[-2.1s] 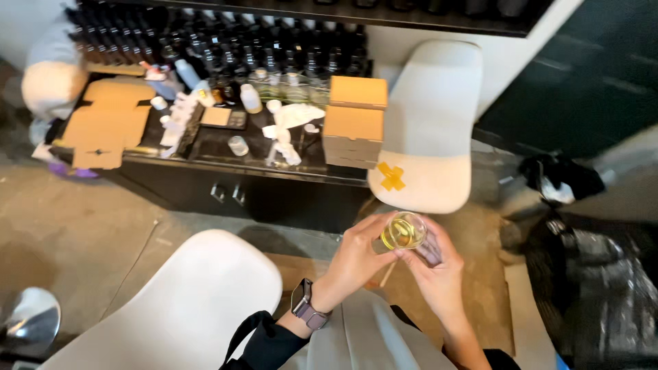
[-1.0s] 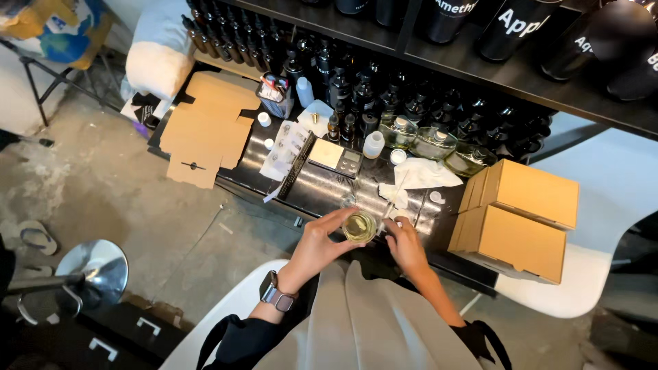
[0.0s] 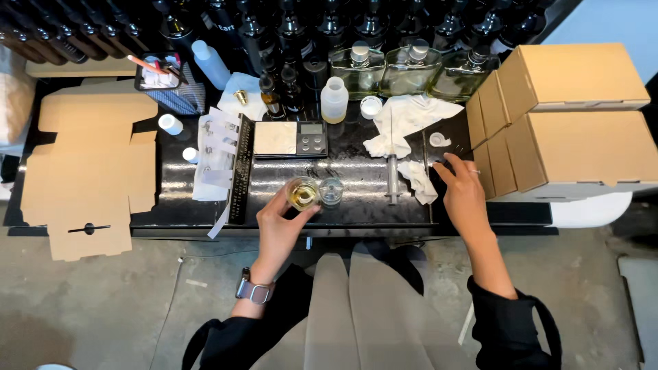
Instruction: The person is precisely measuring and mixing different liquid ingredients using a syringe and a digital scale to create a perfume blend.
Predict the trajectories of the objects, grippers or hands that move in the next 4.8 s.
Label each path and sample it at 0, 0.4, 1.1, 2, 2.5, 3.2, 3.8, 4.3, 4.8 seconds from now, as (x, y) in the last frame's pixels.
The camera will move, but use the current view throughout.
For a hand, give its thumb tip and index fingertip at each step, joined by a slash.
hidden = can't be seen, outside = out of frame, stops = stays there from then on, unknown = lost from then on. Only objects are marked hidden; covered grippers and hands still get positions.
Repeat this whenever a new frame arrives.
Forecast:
small glass beaker: (302, 194) (301, 200) (296, 202) (299, 200) (301, 201) (295, 197) (291, 178) (354, 169) (340, 172)
thin metal stirrer: (426, 164) (412, 161) (290, 202) (295, 172) (400, 108) (356, 128) stops
left hand: (318, 207)/(298, 180) (314, 216)/(294, 187) (308, 215)/(292, 186) (309, 215)/(291, 188) (311, 216)/(292, 188) (303, 211)/(282, 179) (302, 198)/(282, 162) (334, 204)/(325, 172) (331, 202)/(323, 173)
right hand: (451, 179)/(436, 168) (428, 168)/(424, 169) (294, 199)/(289, 201) (329, 168)/(327, 169) (421, 116)/(420, 112) (367, 171)/(357, 139) (294, 195)/(292, 155) (347, 187)/(356, 150) (337, 186)/(336, 157)

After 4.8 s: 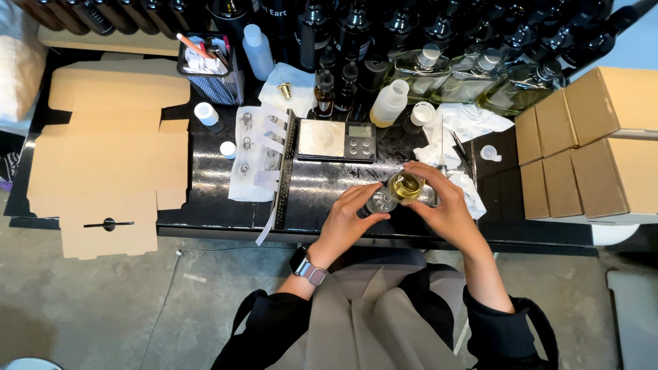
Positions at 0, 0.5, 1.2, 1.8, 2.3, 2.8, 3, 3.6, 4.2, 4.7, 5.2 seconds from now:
right hand: (401, 201)/(405, 171) (401, 199)/(400, 172) (407, 201)/(398, 173) (408, 200)/(397, 174) (407, 201)/(396, 175) (407, 201)/(394, 176) stops

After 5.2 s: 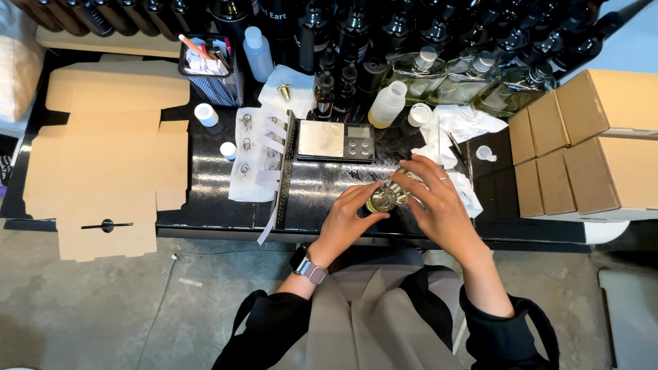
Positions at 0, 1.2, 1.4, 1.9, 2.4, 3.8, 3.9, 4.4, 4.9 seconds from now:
small glass beaker: (402, 184) (404, 183) (404, 182) (401, 183) (399, 186) (405, 182) (410, 173) (395, 148) (393, 144)
right hand: (408, 199)/(389, 177) (408, 198)/(387, 180) (406, 196)/(385, 180) (402, 195)/(381, 182) (403, 196)/(378, 187) (400, 200)/(404, 166) (398, 191)/(409, 155) (388, 161)/(406, 129) (409, 189)/(405, 168)

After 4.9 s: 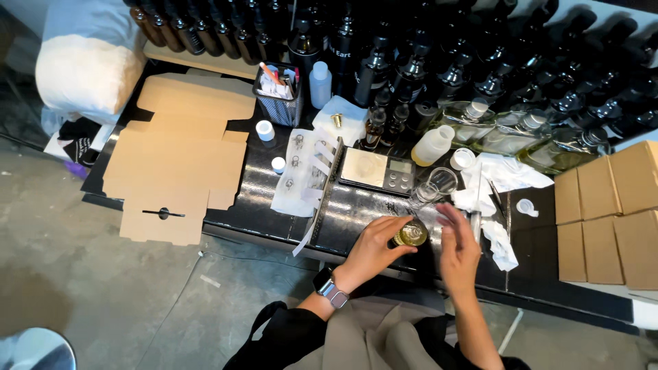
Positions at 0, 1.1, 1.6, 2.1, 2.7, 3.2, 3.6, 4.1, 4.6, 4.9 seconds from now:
small round glass perfume bottle: (411, 234) (382, 226) stops
gold spray pump with dip tube: (337, 120) hidden (365, 107) (427, 212) (386, 226) (386, 225) (386, 224) (386, 223) (385, 217) (389, 222)
left hand: (416, 251)/(413, 218) (386, 239)/(380, 209) stops
right hand: (447, 227)/(446, 205) (332, 120)/(343, 109) (364, 112)/(367, 100) (425, 212)/(421, 206) (389, 231)/(380, 224) (390, 227)/(386, 229) (381, 226)/(394, 225) (385, 223)/(388, 229) (378, 222)/(400, 221) (385, 229)/(382, 219)

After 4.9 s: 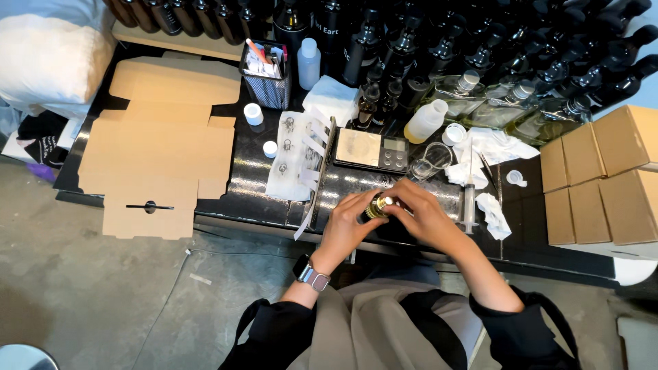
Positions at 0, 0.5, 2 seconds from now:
right hand: (383, 209)/(380, 199) (381, 216)/(375, 208) (329, 148)/(313, 134)

